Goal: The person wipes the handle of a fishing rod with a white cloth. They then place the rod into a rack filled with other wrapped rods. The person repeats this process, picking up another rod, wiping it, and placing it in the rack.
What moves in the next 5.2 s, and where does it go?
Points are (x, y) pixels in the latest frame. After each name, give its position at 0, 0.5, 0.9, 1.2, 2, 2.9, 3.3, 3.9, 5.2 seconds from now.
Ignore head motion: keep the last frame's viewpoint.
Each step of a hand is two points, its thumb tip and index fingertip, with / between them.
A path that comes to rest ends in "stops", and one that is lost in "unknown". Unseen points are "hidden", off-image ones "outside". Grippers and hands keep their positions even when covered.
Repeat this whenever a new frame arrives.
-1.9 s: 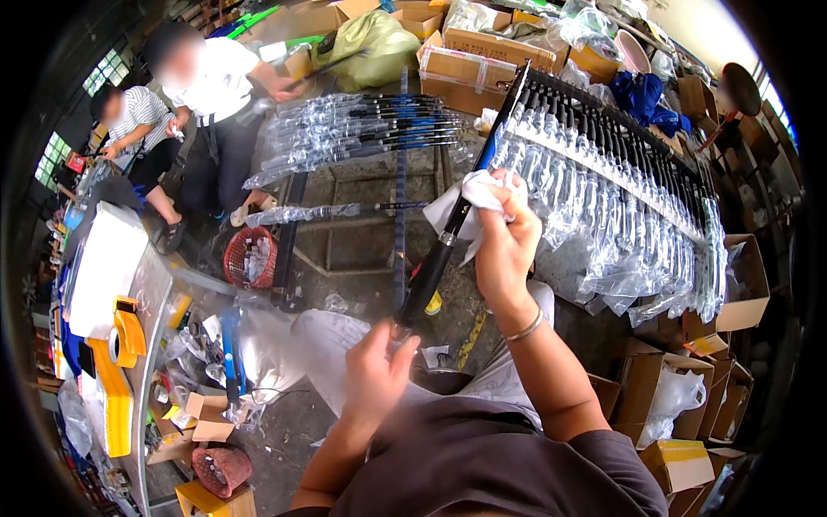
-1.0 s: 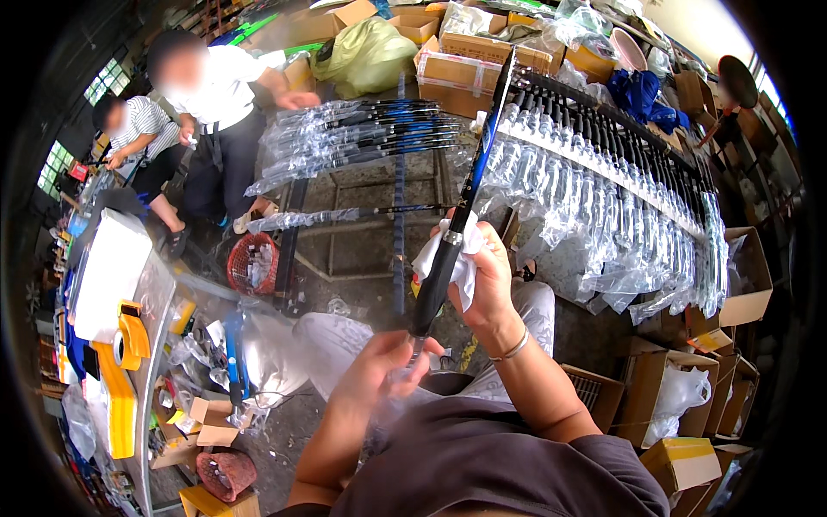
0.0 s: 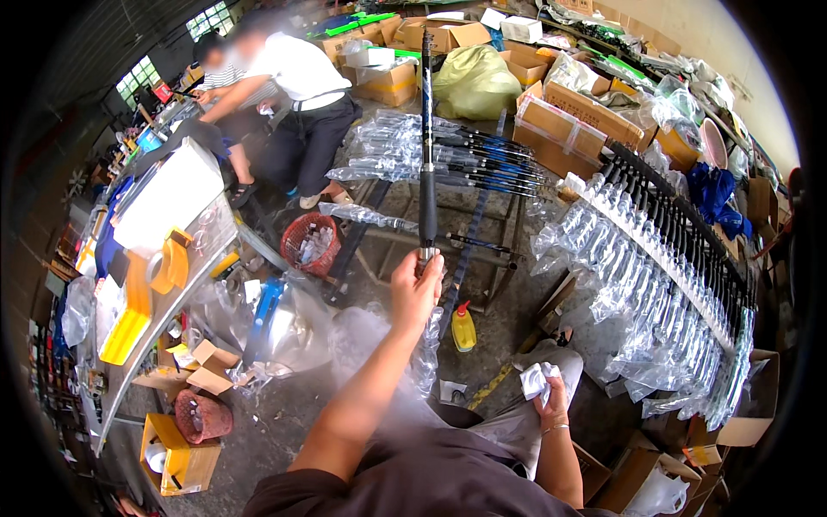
black and blue fishing rod with plastic-wrapped handle: (428, 207) (431, 207) (423, 202) (392, 205) (370, 200) (386, 206) (389, 206) (413, 200) (524, 191)
white cloth: (536, 380) (534, 381) (543, 377) (541, 373) (533, 378) (534, 380) (532, 380) (491, 395) hidden
left hand: (441, 258)/(440, 256) (444, 259)/(446, 259) (438, 255)/(443, 259) (413, 254)/(420, 260) (389, 253)/(398, 247) (408, 253)/(412, 253) (410, 253)/(414, 255) (436, 249)/(436, 249) (516, 228)/(540, 222)
right hand: (546, 376)/(547, 365) (543, 377)/(543, 366) (553, 374)/(550, 360) (552, 369)/(550, 357) (544, 375)/(544, 362) (556, 365)/(543, 363) (554, 365)/(541, 364) (478, 386)/(483, 365) (486, 384)/(496, 373)

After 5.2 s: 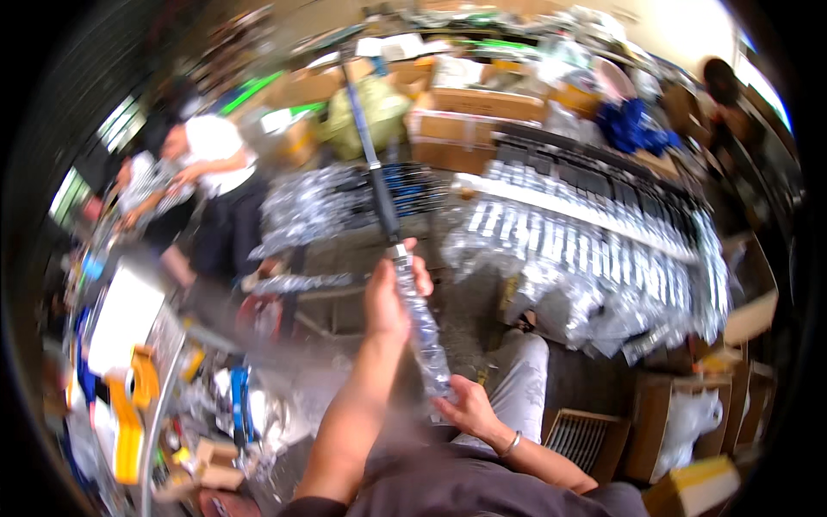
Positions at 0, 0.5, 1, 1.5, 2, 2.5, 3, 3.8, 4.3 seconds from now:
black and blue fishing rod with plastic-wrapped handle: (389, 220) (560, 210) (687, 239) (698, 239) (697, 244) (695, 244) (698, 243) stops
left hand: (386, 260)/(411, 242) (530, 276)/(520, 234) (544, 397)/(555, 379) (542, 391)/(551, 379) stops
right hand: (435, 402)/(442, 388) (554, 381)/(555, 363) (689, 321)/(684, 320) (705, 290)/(701, 291) (706, 292)/(705, 305) (703, 294)/(706, 313) stops

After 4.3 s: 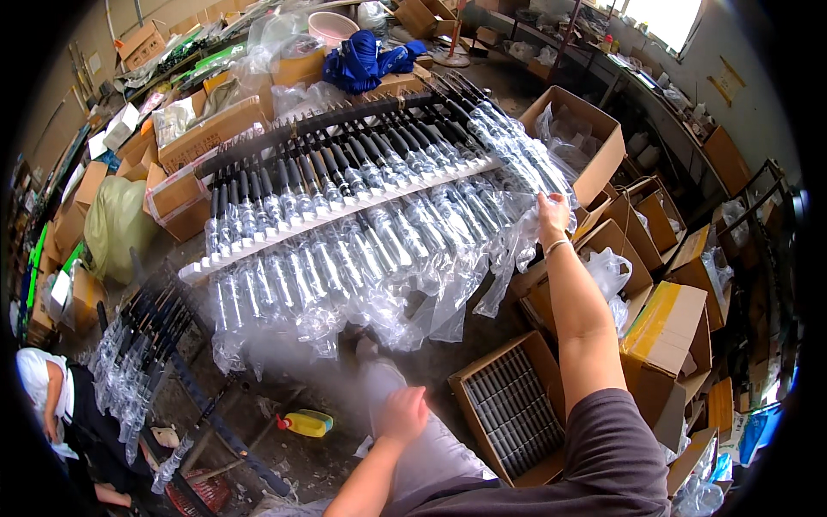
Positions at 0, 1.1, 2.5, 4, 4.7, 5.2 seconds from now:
white cloth: hidden hidden (448, 403) (423, 433) (533, 221) (528, 213)
right hand: (539, 194)/(552, 197) (526, 193)/(539, 196) (453, 367)/(448, 373) (411, 405)/(408, 409) (538, 196)/(531, 205) (533, 188)/(528, 197)

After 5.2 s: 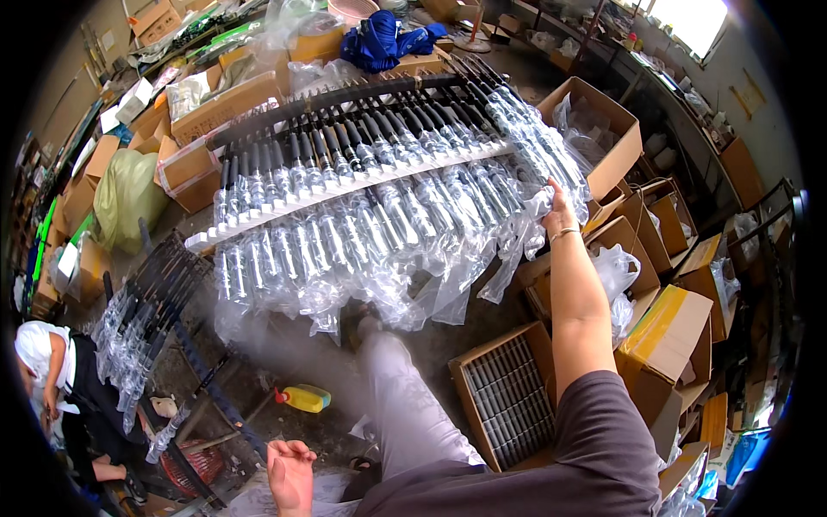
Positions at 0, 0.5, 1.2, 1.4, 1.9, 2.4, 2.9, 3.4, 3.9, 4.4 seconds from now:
white cloth: (540, 200) (539, 199) (541, 202) (541, 202) (544, 203) (547, 207) (548, 203) (507, 325) (400, 399) (407, 398)
black and blue fishing rod with plastic-wrapped handle: hidden hidden hidden hidden hidden hidden hidden (150, 361) (150, 361) (166, 337)
right hand: (548, 175)/(541, 184) (546, 176)/(543, 184) (552, 180)/(546, 187) (552, 180)/(544, 187) (555, 180)/(546, 187) (552, 183)/(548, 191) (557, 188)/(554, 187) (518, 281)/(495, 294) (410, 366)/(387, 374) (415, 368)/(389, 374)

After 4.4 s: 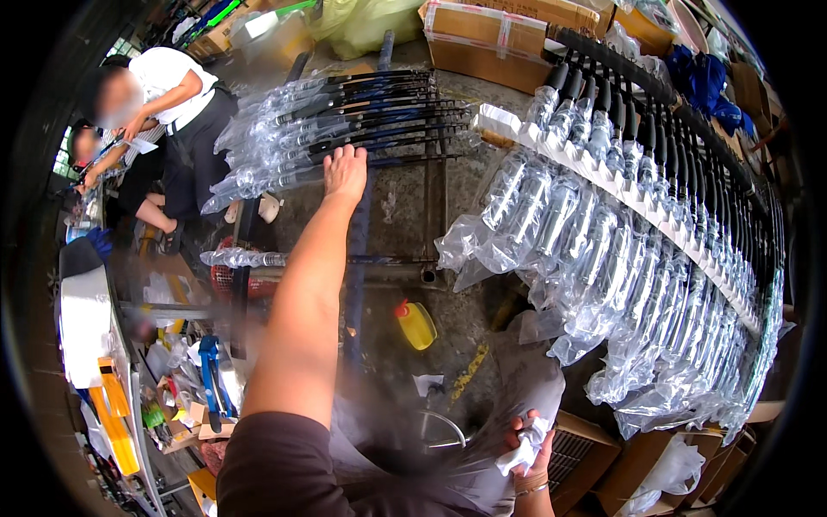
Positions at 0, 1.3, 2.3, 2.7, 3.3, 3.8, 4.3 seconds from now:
white cloth: (525, 446) (519, 408) (358, 460) (358, 456) (277, 466) (205, 459) (219, 458)
black and blue fishing rod with plastic-wrapped handle: (339, 168) hidden (150, 469) (153, 464) (156, 451) (164, 454) (174, 448)
right hand: (557, 431)/(533, 413) (541, 389)/(526, 379) (344, 449)/(337, 419) (350, 451)/(343, 420) (298, 477)/(266, 450) (222, 463)/(191, 459) (243, 467)/(208, 465)

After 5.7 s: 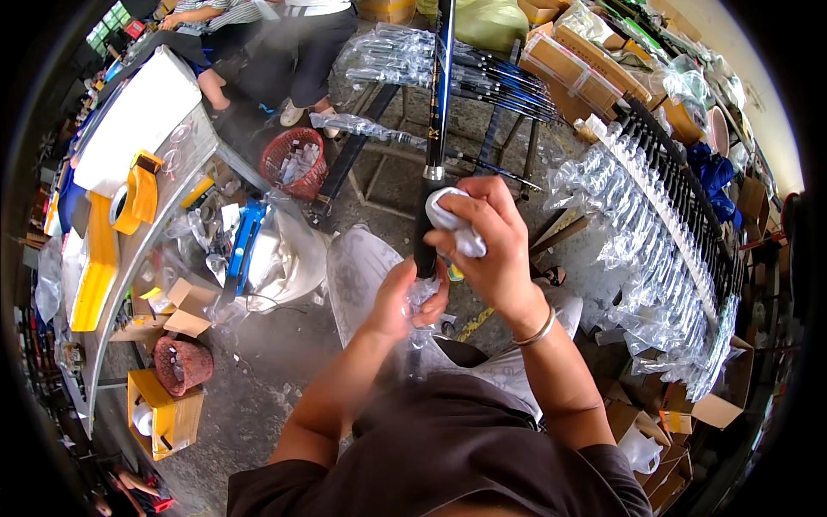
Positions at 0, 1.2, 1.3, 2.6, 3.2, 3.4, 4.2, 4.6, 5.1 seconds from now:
white cloth: (454, 218) (472, 224) (481, 213) (540, 225) (515, 254) (562, 207) (573, 207) (550, 240) (586, 214)
black and blue fishing rod with plastic-wrapped handle: (433, 174) (480, 176) (482, 177) (565, 161) (556, 154) (560, 151) (566, 160) (552, 153) (539, 152)
left hand: (403, 258)/(441, 279) (453, 274)/(458, 269) (459, 280)/(461, 267) (495, 271)/(489, 228) (493, 275)/(491, 245) (490, 278)/(493, 262) (475, 266)/(504, 309) (465, 253)/(487, 314) (464, 252)/(487, 306)
right hand: (443, 237)/(444, 211) (480, 253)/(463, 227) (487, 241)/(473, 211) (543, 230)/(549, 202) (527, 247)/(526, 223) (547, 222)/(554, 196) (553, 227)/(565, 203) (538, 239)/(556, 217) (571, 201)/(586, 184)

